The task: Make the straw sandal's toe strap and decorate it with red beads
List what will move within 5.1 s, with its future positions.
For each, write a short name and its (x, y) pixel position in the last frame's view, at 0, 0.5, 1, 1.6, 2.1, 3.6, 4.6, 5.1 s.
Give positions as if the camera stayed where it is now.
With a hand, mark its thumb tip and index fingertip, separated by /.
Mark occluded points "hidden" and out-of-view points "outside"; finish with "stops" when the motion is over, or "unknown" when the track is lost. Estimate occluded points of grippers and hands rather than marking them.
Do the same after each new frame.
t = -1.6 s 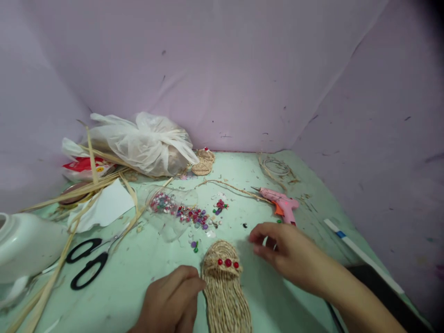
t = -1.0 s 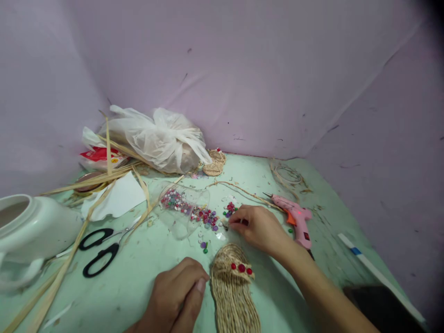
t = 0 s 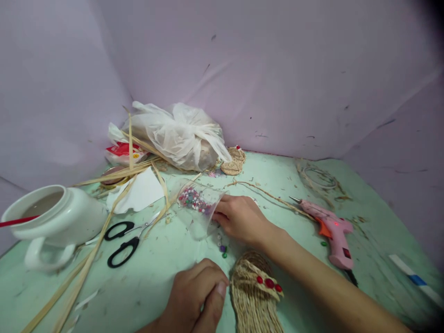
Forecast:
small white bead: hidden hidden (239, 217) (259, 243) (256, 250) (262, 257) (238, 248) (238, 271)
left hand: (219, 285)/(230, 295) (218, 286)/(229, 294) (221, 278)/(233, 288) (253, 248)/(263, 256) (250, 250)/(257, 256) (256, 262)/(266, 270) (243, 248)/(235, 249) (241, 272)/(233, 271)
right hand: (215, 213)/(210, 216) (206, 212)/(207, 215) (236, 216)/(238, 224) (260, 240)/(258, 256) (257, 247)/(259, 261) (257, 260)/(265, 273) (356, 224)/(375, 263) (335, 249)/(345, 258)

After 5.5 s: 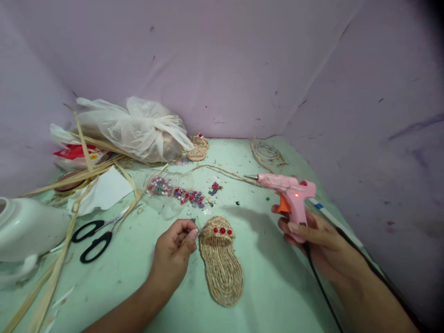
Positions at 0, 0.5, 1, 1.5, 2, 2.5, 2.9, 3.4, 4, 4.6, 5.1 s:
pink hot glue gun: (291, 194) (310, 231) (303, 232) (317, 248) (326, 253) (316, 253) (300, 258) (289, 257) (285, 255) stops
right hand: (284, 220)/(277, 210) (308, 256)/(286, 244) (307, 257)/(286, 252) (324, 268)/(295, 259) (334, 275)/(309, 265) (326, 279)/(297, 267) (304, 281)/(290, 274) (297, 281)/(282, 266) (293, 278)/(278, 262) stops

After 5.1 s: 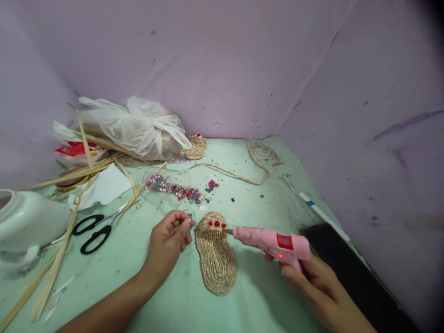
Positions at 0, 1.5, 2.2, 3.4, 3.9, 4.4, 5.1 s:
pink hot glue gun: (274, 245) (273, 245) (277, 201) stops
small white bead: (191, 221) (191, 221) (189, 218) (210, 231) (211, 233) (213, 233) (223, 229)
left hand: (193, 219)/(189, 222) (194, 219)/(190, 222) (192, 219)/(188, 220) (210, 233)/(216, 232) (210, 233)/(217, 233) (210, 237)/(215, 231) (198, 232)/(198, 216)
right hand: (281, 267)/(270, 255) (281, 266)/(268, 249) (277, 210)/(278, 216) (220, 239)/(217, 226) (220, 240)/(217, 226) (222, 239)/(217, 225) (236, 234)/(233, 230)

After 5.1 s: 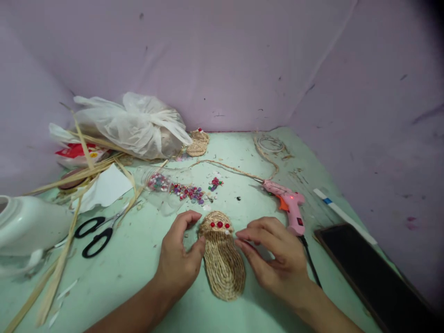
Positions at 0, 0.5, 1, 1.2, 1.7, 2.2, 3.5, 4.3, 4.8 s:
left hand: (200, 235)/(200, 218) (199, 239)/(202, 221) (199, 240)/(202, 222) (199, 240)/(202, 222) (199, 238)/(201, 221) (179, 224)/(182, 221) (185, 222)/(183, 243) stops
right hand: (242, 239)/(238, 236) (232, 234)/(225, 233) (231, 232)/(226, 232) (231, 233)/(225, 233) (237, 234)/(234, 231) (260, 196)/(265, 184) (183, 194)/(179, 198) (184, 196)/(181, 198) (184, 195)/(183, 194)

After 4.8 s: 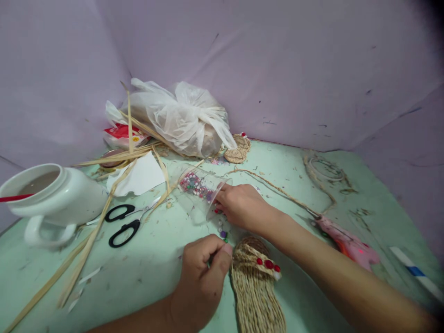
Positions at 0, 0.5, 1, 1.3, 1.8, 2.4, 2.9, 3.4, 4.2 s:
small white bead: hidden hidden hidden (234, 203) outside outside (224, 309) (262, 318) (261, 302)
left hand: (228, 245)/(224, 271) (228, 244)/(224, 270) (229, 245)/(224, 272) (231, 246)/(229, 268) (259, 228)/(257, 224) outside (230, 298)/(222, 292) (251, 283)/(236, 266) (257, 275)/(235, 261)
right hand: (219, 204)/(216, 202) (228, 204)/(219, 206) (218, 204)/(215, 206) (237, 204)/(235, 208) (307, 221)/(300, 225) (335, 207)/(342, 217) (318, 266)/(313, 269) (245, 282)/(234, 278) (246, 266)/(240, 277)

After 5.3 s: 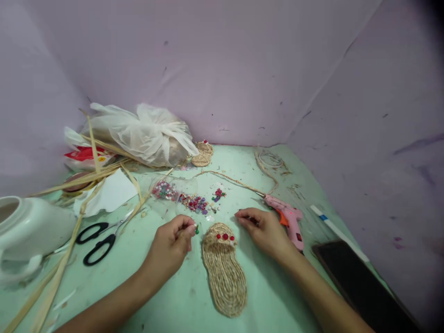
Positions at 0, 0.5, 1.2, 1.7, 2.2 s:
pink hot glue gun: (288, 216) (288, 216) (284, 216) (298, 208) (335, 208)
left hand: (197, 227)/(195, 233) (196, 232)/(197, 235) (192, 230)/(192, 233) (192, 231)/(194, 231) (239, 203)/(240, 208)
right hand: (240, 218)/(233, 217) (246, 223)/(237, 217) (280, 229)/(290, 234) (287, 224)/(291, 218) (317, 216)/(310, 210)

